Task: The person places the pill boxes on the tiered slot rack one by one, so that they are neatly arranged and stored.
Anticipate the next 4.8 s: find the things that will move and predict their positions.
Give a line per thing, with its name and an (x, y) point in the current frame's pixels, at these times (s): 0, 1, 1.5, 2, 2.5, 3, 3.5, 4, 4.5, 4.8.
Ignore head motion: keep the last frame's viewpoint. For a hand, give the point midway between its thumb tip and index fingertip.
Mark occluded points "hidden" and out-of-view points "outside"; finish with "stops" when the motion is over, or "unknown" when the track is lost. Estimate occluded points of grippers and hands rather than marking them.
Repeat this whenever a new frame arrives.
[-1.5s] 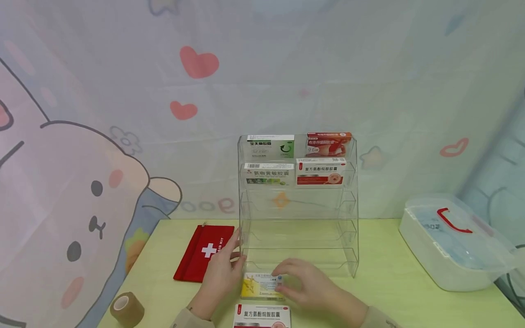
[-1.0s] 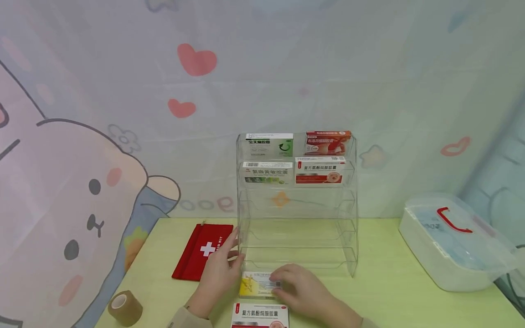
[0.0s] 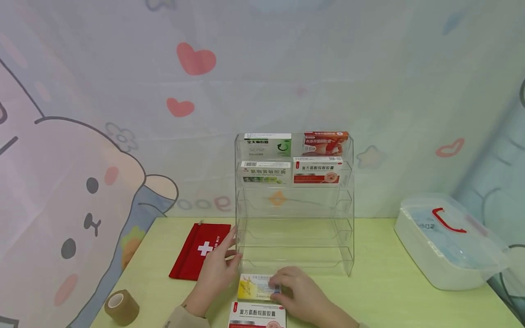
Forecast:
yellow and white pill box: (259, 287) (261, 289) (273, 258) (279, 213) (277, 193) (270, 197) (265, 202) stops
right hand: (268, 282) (271, 276) (283, 251) (290, 211) (286, 192) (280, 195) (275, 198) stops

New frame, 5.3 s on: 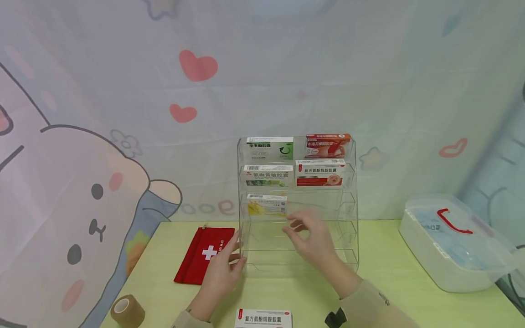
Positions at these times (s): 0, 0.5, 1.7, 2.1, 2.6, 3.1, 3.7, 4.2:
red and white pill box: (263, 320) (263, 320) (263, 320) (263, 320) (264, 319) (266, 320) (279, 297) (298, 258)
right hand: (282, 221) (278, 258) (277, 310) (276, 312) (276, 309) (278, 306) (289, 279) (309, 250)

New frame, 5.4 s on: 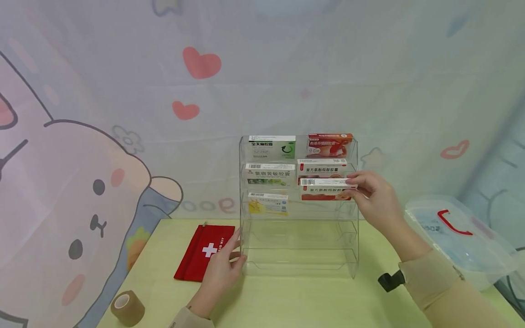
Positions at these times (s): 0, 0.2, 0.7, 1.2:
red and white pill box: (328, 190) (328, 191) (324, 199) (320, 203)
right hand: (338, 186) (337, 187) (333, 195) (328, 198)

